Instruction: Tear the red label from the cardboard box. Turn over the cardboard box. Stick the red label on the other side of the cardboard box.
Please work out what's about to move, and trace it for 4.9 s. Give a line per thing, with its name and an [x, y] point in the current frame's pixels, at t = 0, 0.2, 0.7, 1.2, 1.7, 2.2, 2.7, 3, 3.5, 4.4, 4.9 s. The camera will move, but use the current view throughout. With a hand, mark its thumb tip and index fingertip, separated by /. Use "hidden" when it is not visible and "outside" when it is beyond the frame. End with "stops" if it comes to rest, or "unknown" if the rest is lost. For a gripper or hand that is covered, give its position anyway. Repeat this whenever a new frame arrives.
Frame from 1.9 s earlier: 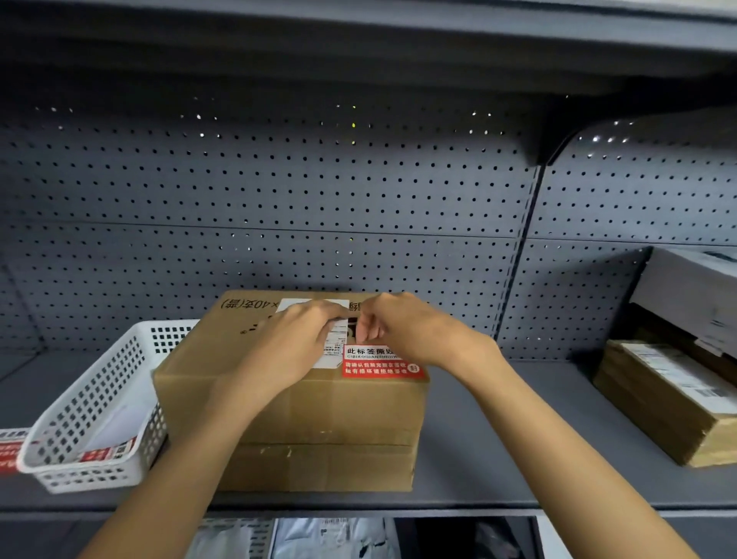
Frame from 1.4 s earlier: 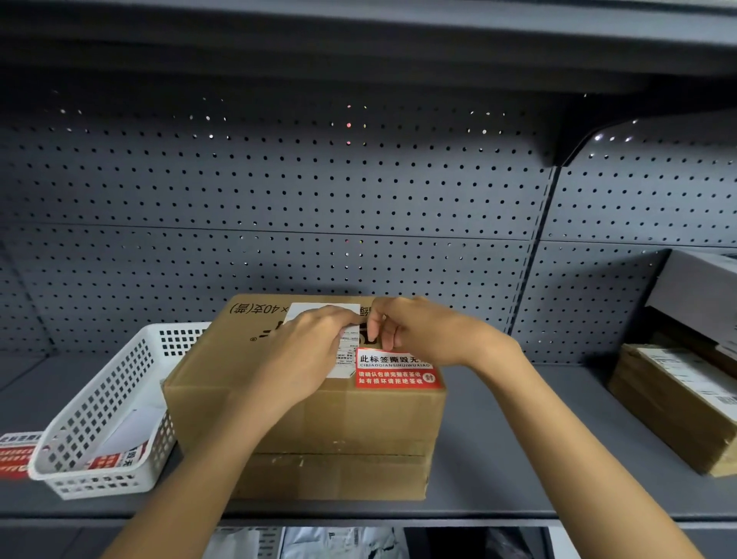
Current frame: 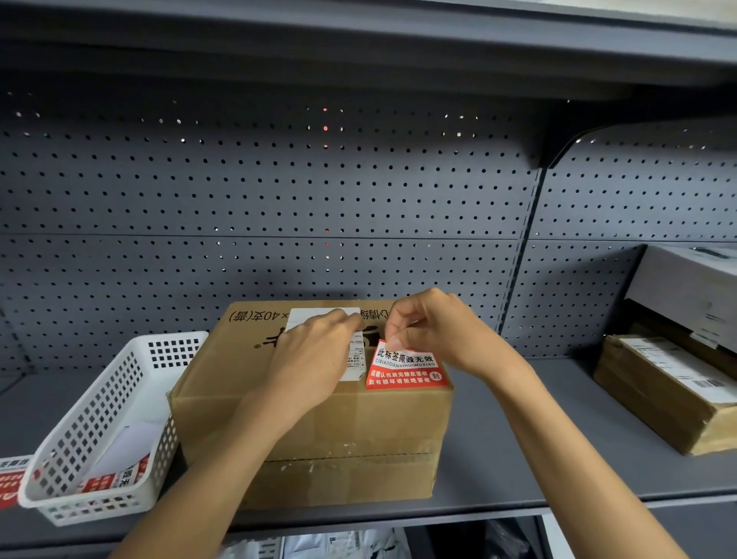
red and white label: [405, 368] [406, 368] [406, 368] [412, 290] [407, 344] [379, 387] [306, 430] [287, 421] [299, 317] [299, 287] [313, 261]
large brown cardboard box: [319, 403] [319, 403] [319, 403] [319, 403] [319, 403] [319, 403] [319, 404] [320, 400] [333, 360] [330, 370] [328, 368]
left hand: [338, 328]/[362, 308] [341, 326]/[362, 308] [337, 327]/[363, 310] [333, 332]/[367, 311] [341, 289]/[354, 297] [357, 354]/[348, 361] [278, 418]/[270, 421] [265, 401]/[258, 411] [284, 294]/[279, 297] [289, 271]/[285, 280] [301, 243]/[300, 249]
right hand: [385, 343]/[388, 347] [387, 342]/[390, 346] [393, 339]/[393, 345] [403, 261]/[408, 269] [390, 313]/[396, 317] [368, 355]/[364, 358] [385, 412]/[387, 358] [391, 380]/[394, 339] [391, 260]/[402, 266] [376, 274]/[378, 279] [374, 265]/[370, 266]

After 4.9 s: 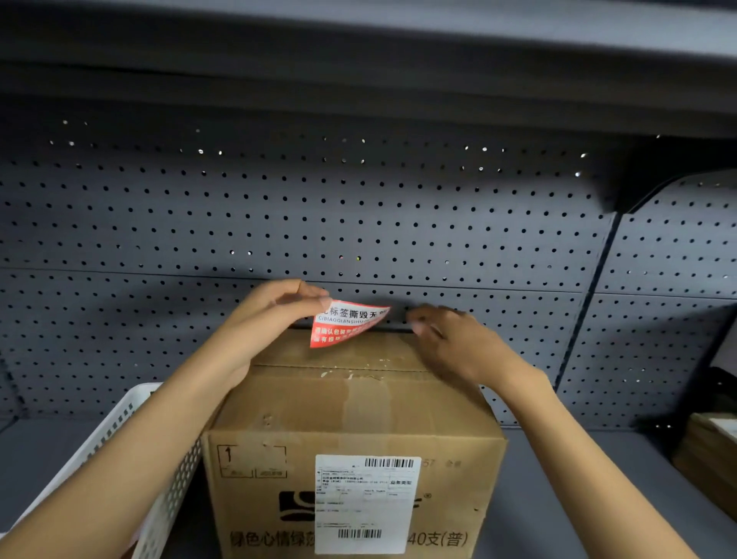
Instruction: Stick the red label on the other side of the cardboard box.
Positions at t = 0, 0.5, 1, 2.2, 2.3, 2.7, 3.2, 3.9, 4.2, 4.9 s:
red and white label: [344, 322] [368, 348] [360, 361] [364, 371] stops
left hand: [330, 298]/[329, 303] [355, 322]/[343, 340] [346, 340]/[333, 354] [352, 345]/[335, 336] [349, 343]/[334, 335] [344, 340]/[336, 333] [379, 377]/[376, 340] [357, 380]/[356, 341] [327, 377]/[322, 340] [303, 342]/[315, 308]
right hand: [413, 320]/[406, 319] [396, 323]/[403, 344] [384, 346]/[400, 360] [360, 351]/[395, 330] [368, 352]/[398, 335] [388, 352]/[411, 349] [375, 370]/[394, 340] [363, 390]/[390, 347] [400, 399]/[424, 353] [380, 398]/[403, 348]

